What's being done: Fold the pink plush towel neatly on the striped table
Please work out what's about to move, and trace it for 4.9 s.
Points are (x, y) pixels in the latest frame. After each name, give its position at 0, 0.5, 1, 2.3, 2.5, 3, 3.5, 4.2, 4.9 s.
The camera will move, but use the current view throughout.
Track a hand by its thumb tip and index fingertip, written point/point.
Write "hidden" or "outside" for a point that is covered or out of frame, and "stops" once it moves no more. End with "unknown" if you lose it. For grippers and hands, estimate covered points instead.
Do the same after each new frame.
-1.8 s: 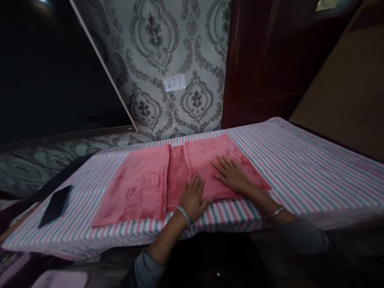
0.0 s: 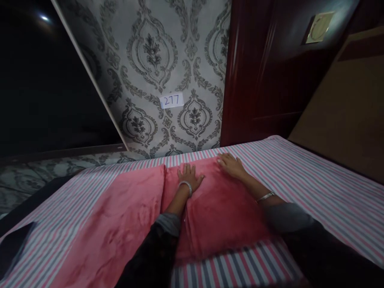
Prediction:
right hand: (219, 160)/(218, 156) (221, 162)/(220, 158) (222, 163)/(219, 158) (223, 162)/(220, 158) (223, 161)/(220, 157) (226, 189)/(223, 177) stops

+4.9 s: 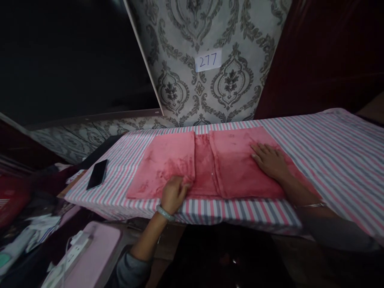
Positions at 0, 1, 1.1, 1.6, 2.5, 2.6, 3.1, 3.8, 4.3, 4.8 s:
left hand: (187, 182)/(185, 186) (153, 196)/(153, 186) (152, 195)/(153, 186) (150, 194)/(151, 186) (140, 186)/(144, 185) (141, 190)/(145, 189) (149, 195)/(153, 187) (181, 190)/(187, 186) stops
right hand: (254, 155)/(252, 146) (188, 199)/(185, 181) (190, 196)/(185, 184) (186, 188)/(181, 181) (190, 177)/(187, 179) (191, 184)/(189, 186) (194, 191)/(190, 193) (196, 193)/(189, 188) (201, 174)/(195, 172) unknown

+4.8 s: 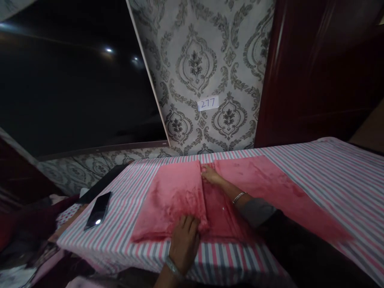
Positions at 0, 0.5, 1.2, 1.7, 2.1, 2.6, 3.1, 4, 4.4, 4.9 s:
left hand: (193, 231)/(201, 223) (195, 227)/(203, 220) (193, 231)/(194, 219) (179, 225)/(178, 223) (173, 222)/(177, 220) (187, 226)/(188, 206) (197, 238)/(195, 212) (242, 249)/(244, 222) (243, 217)/(237, 194) (250, 209)/(239, 188)

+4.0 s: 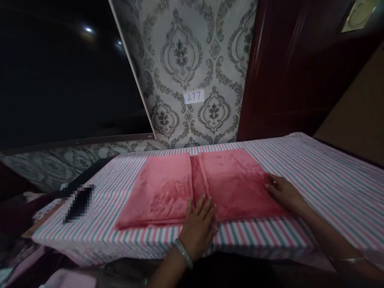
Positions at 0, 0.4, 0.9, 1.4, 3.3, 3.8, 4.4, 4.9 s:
pink plush towel: (200, 186) (200, 185) (199, 185) (180, 186) (210, 189) (215, 193) (209, 173) (206, 179)
left hand: (215, 230)/(218, 207) (218, 203)/(215, 183) (226, 196)/(218, 178) (152, 165)/(160, 162) (183, 208)/(185, 203) (157, 182)/(162, 185) (165, 178)/(165, 172) (165, 200)/(163, 195)
right hand: (265, 184)/(264, 176) (266, 180)/(264, 181) (266, 179)/(263, 180) (165, 149)/(166, 141) (245, 153)/(242, 151) (251, 175)/(246, 175) (239, 148)/(242, 138) (251, 184)/(247, 179)

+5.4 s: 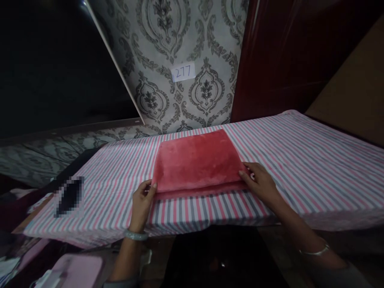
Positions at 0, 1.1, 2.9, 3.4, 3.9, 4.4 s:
left hand: (157, 184)/(156, 182) (174, 145)/(171, 136) (170, 141)/(164, 140) (206, 144)/(200, 138) (183, 144)/(177, 140) (221, 163)/(216, 152)
right hand: (240, 170)/(239, 164) (213, 134)/(213, 121) (207, 134)/(206, 130) unknown

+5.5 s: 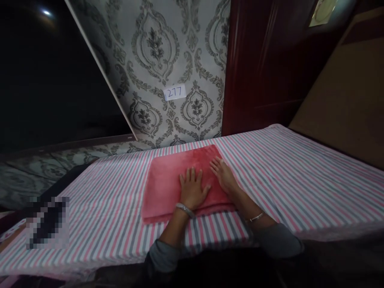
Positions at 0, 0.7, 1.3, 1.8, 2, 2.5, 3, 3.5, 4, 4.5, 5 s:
left hand: (208, 184)/(200, 169) (219, 197)/(217, 178) (204, 201)/(207, 184) (206, 175)/(208, 176) (210, 157)/(209, 148) (194, 156)/(190, 152) (177, 156)/(173, 149) (213, 177)/(208, 165) (176, 189)/(170, 179) (222, 211)/(215, 188) (154, 199)/(159, 192)
right hand: (222, 157)/(213, 154) (233, 160)/(219, 155) (226, 148)/(217, 144) (229, 146)/(219, 142) (228, 146)/(218, 142) (226, 146)/(219, 142) (229, 146)/(219, 141) (229, 146)/(219, 141) (233, 143)/(222, 140) (236, 161)/(225, 153) (228, 156)/(220, 153)

